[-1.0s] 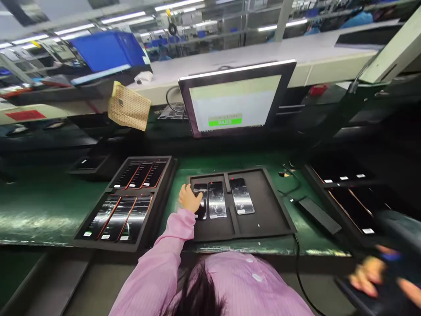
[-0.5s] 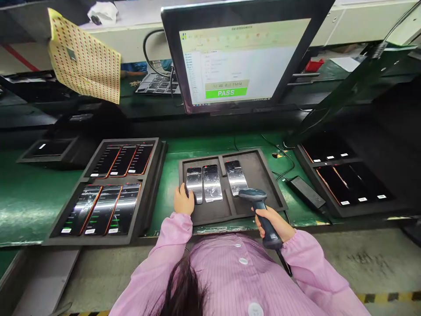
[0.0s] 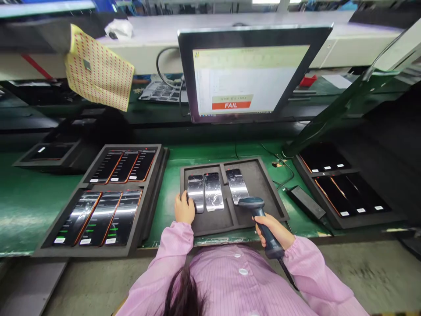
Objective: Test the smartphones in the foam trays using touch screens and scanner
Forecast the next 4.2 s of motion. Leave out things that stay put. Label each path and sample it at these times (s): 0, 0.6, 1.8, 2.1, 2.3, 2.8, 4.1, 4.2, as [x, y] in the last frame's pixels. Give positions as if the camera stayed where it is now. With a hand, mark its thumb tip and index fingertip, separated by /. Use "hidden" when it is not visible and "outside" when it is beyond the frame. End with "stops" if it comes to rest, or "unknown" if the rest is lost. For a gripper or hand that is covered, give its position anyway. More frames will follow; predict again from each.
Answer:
dark handheld barcode scanner: [262, 225] [263, 227] [262, 222] [269, 216] [270, 218] [264, 215] [232, 227] [231, 229]
right hand: [254, 216]/[256, 218] [254, 217]/[257, 220] [253, 212]/[254, 215] [259, 206]/[259, 212] [260, 207]/[260, 214] [254, 205]/[254, 212] [224, 216]/[225, 221] [222, 216]/[223, 221]

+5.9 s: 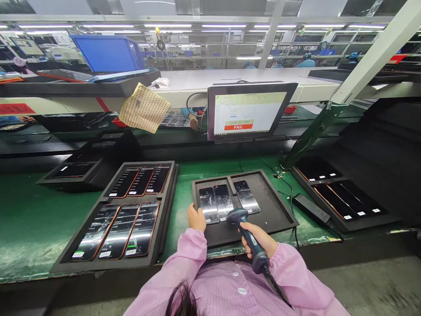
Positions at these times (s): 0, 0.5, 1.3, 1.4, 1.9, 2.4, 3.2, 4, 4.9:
dark handheld barcode scanner: [248, 236] [245, 232] [244, 233] [245, 232] [241, 237] [227, 236] [225, 238] hidden [290, 175]
left hand: [198, 209]/[193, 203] [197, 210]/[193, 204] [197, 210]/[194, 204] [197, 210]/[194, 203] [196, 209]/[194, 204] [191, 211]/[193, 204] [191, 211]/[192, 204] [196, 209]/[191, 204] [193, 200]/[188, 204]
right hand: [240, 222]/[239, 230] [236, 221]/[238, 225] [237, 221]/[238, 226] [237, 221]/[238, 226] [234, 223]/[233, 229] [220, 224]/[220, 231] [218, 225]/[219, 231] unknown

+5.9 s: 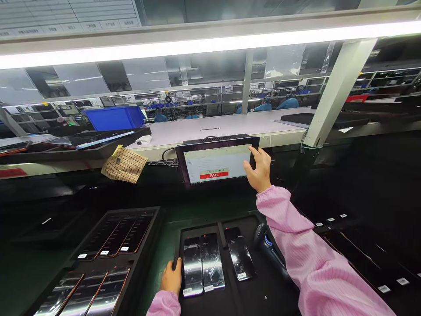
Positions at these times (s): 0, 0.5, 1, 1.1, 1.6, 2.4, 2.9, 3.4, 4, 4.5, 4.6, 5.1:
right hand: [246, 162]/[248, 148] [249, 160]/[250, 146] [248, 160]/[250, 146] [247, 163]/[249, 149] [224, 181]/[221, 172] [230, 176]/[231, 168] [241, 168]/[247, 165] [241, 169]/[248, 166] [228, 181]/[225, 172] [228, 177]/[226, 167] [228, 177]/[226, 166] [244, 167]/[248, 161]

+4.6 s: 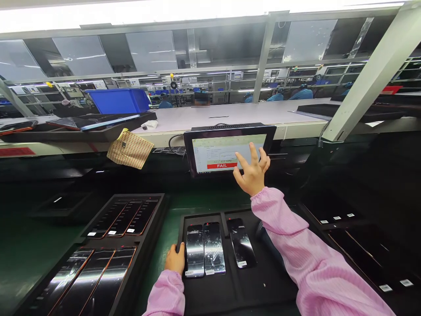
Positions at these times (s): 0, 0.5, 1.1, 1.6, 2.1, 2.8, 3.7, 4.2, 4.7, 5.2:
right hand: [236, 168]/[235, 156] [255, 158]/[260, 153] [231, 174]/[232, 175] [246, 165]/[251, 164] [233, 171]/[235, 170] [252, 157]/[259, 155] [249, 164]/[254, 163] [236, 173]/[238, 174] [245, 165]/[250, 165] [252, 159]/[257, 157]

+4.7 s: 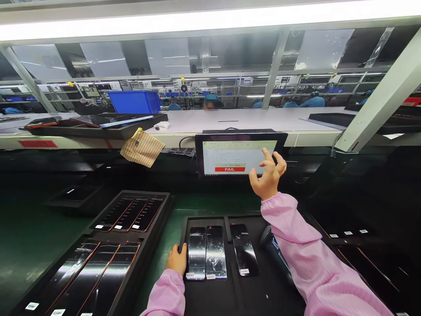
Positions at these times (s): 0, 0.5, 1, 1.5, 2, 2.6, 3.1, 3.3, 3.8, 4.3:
right hand: [254, 170]/[258, 170] [261, 164]/[266, 163] [263, 164]/[269, 163] [264, 163]/[270, 161] [264, 163]/[271, 162] [250, 176]/[252, 178] [247, 175]/[248, 176] [246, 175]/[248, 176] [244, 174]/[246, 174] [246, 177]/[249, 179]

